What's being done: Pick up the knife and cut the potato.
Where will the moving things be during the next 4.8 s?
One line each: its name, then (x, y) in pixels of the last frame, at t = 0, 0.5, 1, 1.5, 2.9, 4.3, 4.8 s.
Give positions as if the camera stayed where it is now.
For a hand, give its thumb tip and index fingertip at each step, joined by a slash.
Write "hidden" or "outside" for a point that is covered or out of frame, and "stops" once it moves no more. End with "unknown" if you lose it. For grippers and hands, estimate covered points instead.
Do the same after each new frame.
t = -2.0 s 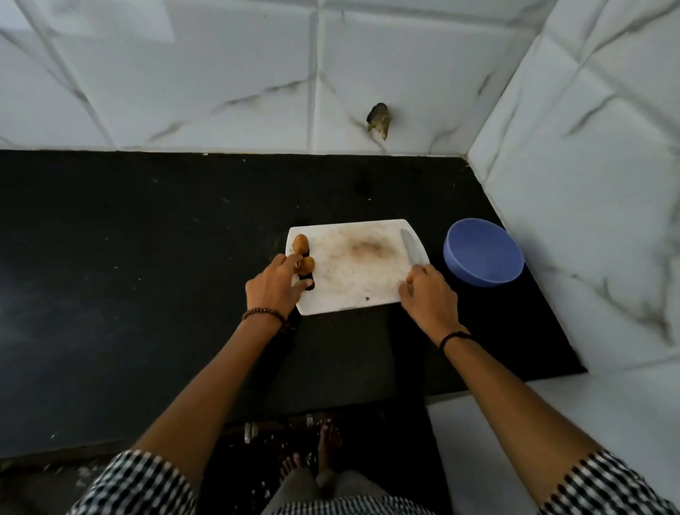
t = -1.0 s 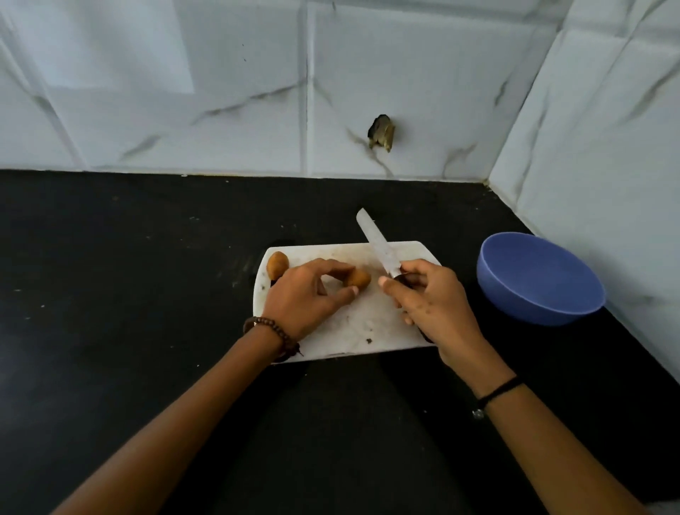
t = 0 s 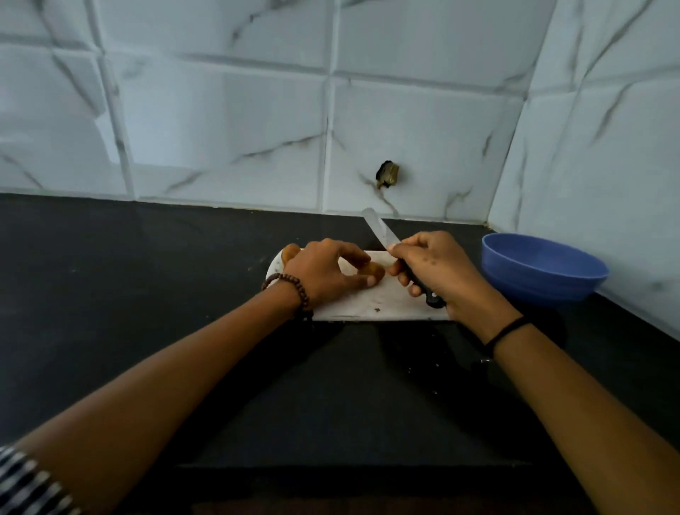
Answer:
kitchen knife with black handle: (394, 245) (386, 259) (391, 263) (394, 269) (395, 295) (422, 272) (394, 257)
left hand: (379, 274)/(371, 260) (380, 279)/(370, 265) (379, 277)/(377, 265) (379, 275)/(377, 267) (375, 281)/(370, 271) (373, 277)/(368, 263) (368, 263)/(361, 257)
right hand: (391, 243)/(389, 255) (388, 257)/(384, 273) (387, 267)/(390, 272) (390, 270)/(391, 258) (397, 304)/(403, 308) (422, 283)/(429, 289) (373, 288)/(387, 274)

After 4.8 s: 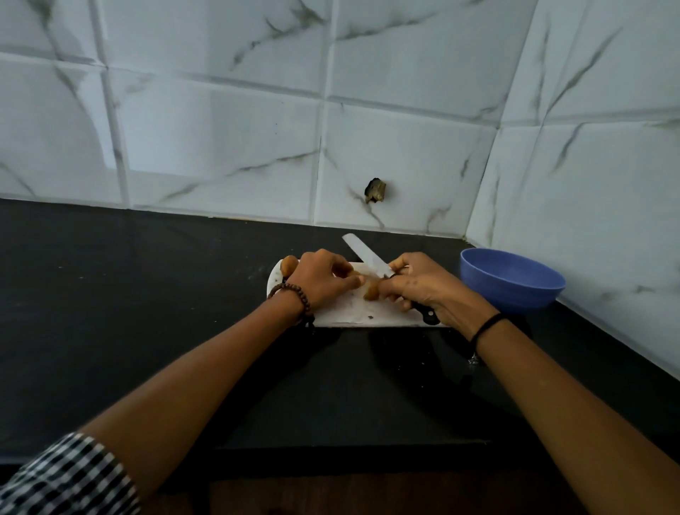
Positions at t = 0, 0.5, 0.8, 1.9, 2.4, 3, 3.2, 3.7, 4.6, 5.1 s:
kitchen knife with black handle: (385, 270) (357, 236) (323, 245) (385, 282) (377, 277) (380, 280) (385, 298) (429, 315) (361, 224) (348, 236)
small brown potato: (354, 278) hidden hidden (372, 287) (371, 286) (372, 288) (369, 288) (368, 288) hidden hidden
potato half: (371, 290) (346, 252) hidden hidden hidden hidden hidden hidden hidden hidden
pale yellow potato slice: hidden hidden hidden hidden hidden hidden hidden (376, 290) (348, 253) hidden
left hand: (361, 275)/(354, 269) (360, 273)/(347, 269) (361, 279)/(355, 270) (371, 288)/(370, 282) (370, 288)/(368, 283) (373, 289)/(366, 285) (370, 288)/(363, 286) (370, 288)/(371, 278) (347, 268)/(334, 262) (357, 280)/(349, 273)
right hand: (366, 297)/(378, 285) (344, 249)/(357, 256) (320, 252)/(334, 255) (386, 286)/(385, 280) (379, 285)/(386, 291) (383, 291)/(391, 295) (385, 305)/(394, 307) (438, 318)/(432, 325) (350, 255)/(360, 244) (343, 261)/(351, 253)

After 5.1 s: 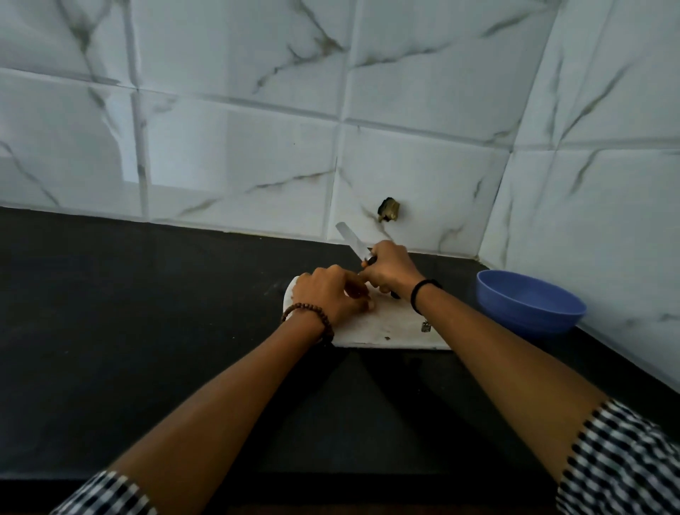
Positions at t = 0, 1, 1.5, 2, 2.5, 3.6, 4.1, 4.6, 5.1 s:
kitchen knife with black handle: (364, 254) (417, 301) (412, 317) (402, 311) (394, 305) (441, 303) (404, 290) stops
left hand: (374, 298)/(365, 291) (391, 308)/(384, 305) (391, 310)/(384, 306) (392, 312)/(385, 311) (391, 313)/(383, 311) (381, 303)/(384, 302) (383, 308)/(392, 301) (391, 310)/(389, 307) (393, 310)/(386, 303)
right hand: (359, 278)/(366, 271) (415, 306)/(420, 322) (409, 323)/(406, 298) (407, 319)/(405, 320) (402, 318)/(401, 312) (429, 322)/(439, 314) (386, 313)/(404, 301) (399, 321)/(404, 301) (399, 313)/(400, 298)

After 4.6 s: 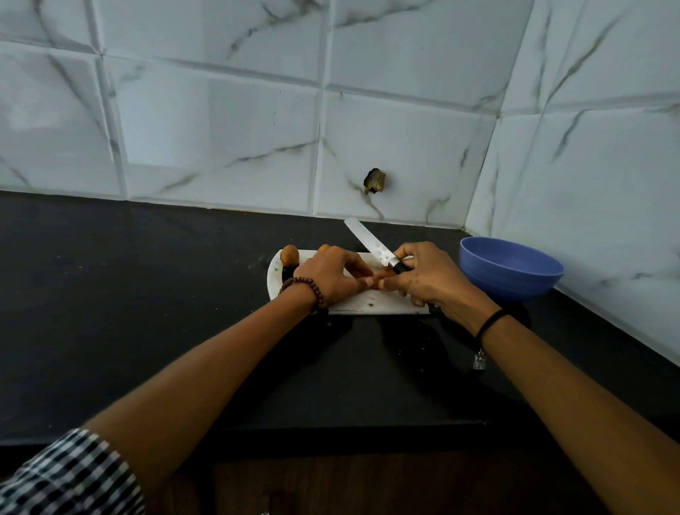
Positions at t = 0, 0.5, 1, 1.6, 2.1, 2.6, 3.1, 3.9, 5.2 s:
kitchen knife with black handle: (388, 258) (384, 258) (385, 259) (392, 281) (384, 275) (391, 296) (413, 287) (381, 280) (424, 288)
right hand: (382, 289)/(386, 270) (382, 281)/(383, 267) (379, 283)/(380, 266) (391, 284)/(385, 264) (388, 289)/(387, 269) (394, 316)/(394, 301) (410, 293)/(408, 263) (386, 294)/(386, 276) (415, 299)/(428, 297)

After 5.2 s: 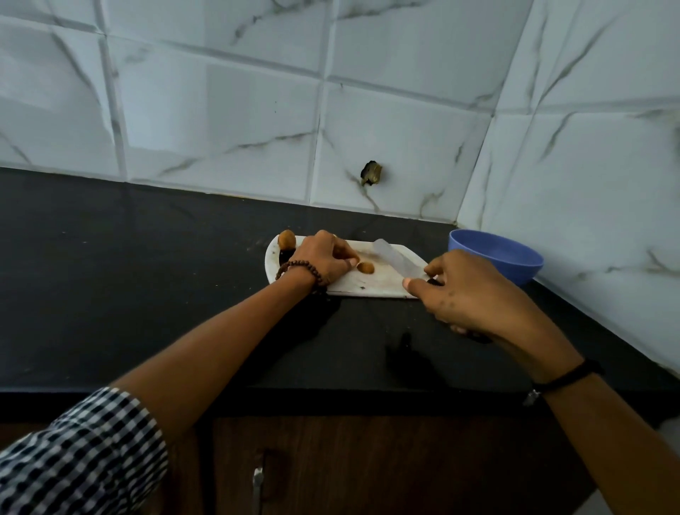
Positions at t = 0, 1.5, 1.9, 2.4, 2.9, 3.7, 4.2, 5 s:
kitchen knife with black handle: (412, 272) (398, 220) (339, 227) (361, 236) (378, 249) (376, 261) (365, 258) (408, 271)
pale yellow potato slice: (335, 238) (335, 238) (333, 238) (352, 254) (362, 262) stops
left hand: (356, 258)/(357, 258) (310, 233)/(311, 232) (312, 232)/(309, 232) (325, 232)/(325, 235) (362, 255)/(357, 248) (361, 254)/(354, 254) (360, 253)/(352, 254) (359, 256)/(358, 251)
right hand: (403, 281)/(415, 281) (395, 231)/(407, 228) (335, 238)/(343, 235) (352, 259)/(360, 247) (378, 252)/(382, 257) (377, 265)/(378, 267) (371, 268)/(377, 276) (406, 271)/(402, 269)

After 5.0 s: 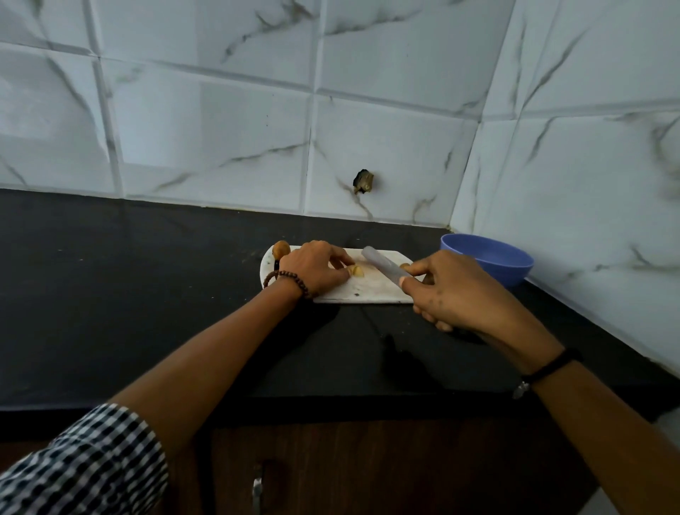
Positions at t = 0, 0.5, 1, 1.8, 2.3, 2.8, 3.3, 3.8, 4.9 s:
kitchen knife with black handle: (399, 276) (380, 269) (385, 282) (386, 277) (373, 276) (387, 294) (382, 292) (420, 279) (371, 279)
pale yellow potato slice: (356, 271) (359, 272) (356, 272) (364, 278) (362, 279) (362, 277) (333, 270) (333, 270) (354, 278)
left hand: (352, 264)/(352, 258) (359, 267)/(348, 267) (352, 269)/(345, 266) (364, 276)/(360, 273) (363, 276)/(359, 275) (360, 272)/(360, 270) (343, 248)/(346, 243) (321, 249)/(323, 249) (355, 274)/(349, 272)
right hand: (397, 277)/(394, 274) (383, 271)/(379, 263) (387, 284)/(385, 284) (388, 280)/(385, 285) (378, 278)/(384, 299) (390, 297)/(396, 314) (385, 293)/(383, 282) (421, 283)/(421, 274) (370, 282)/(372, 287)

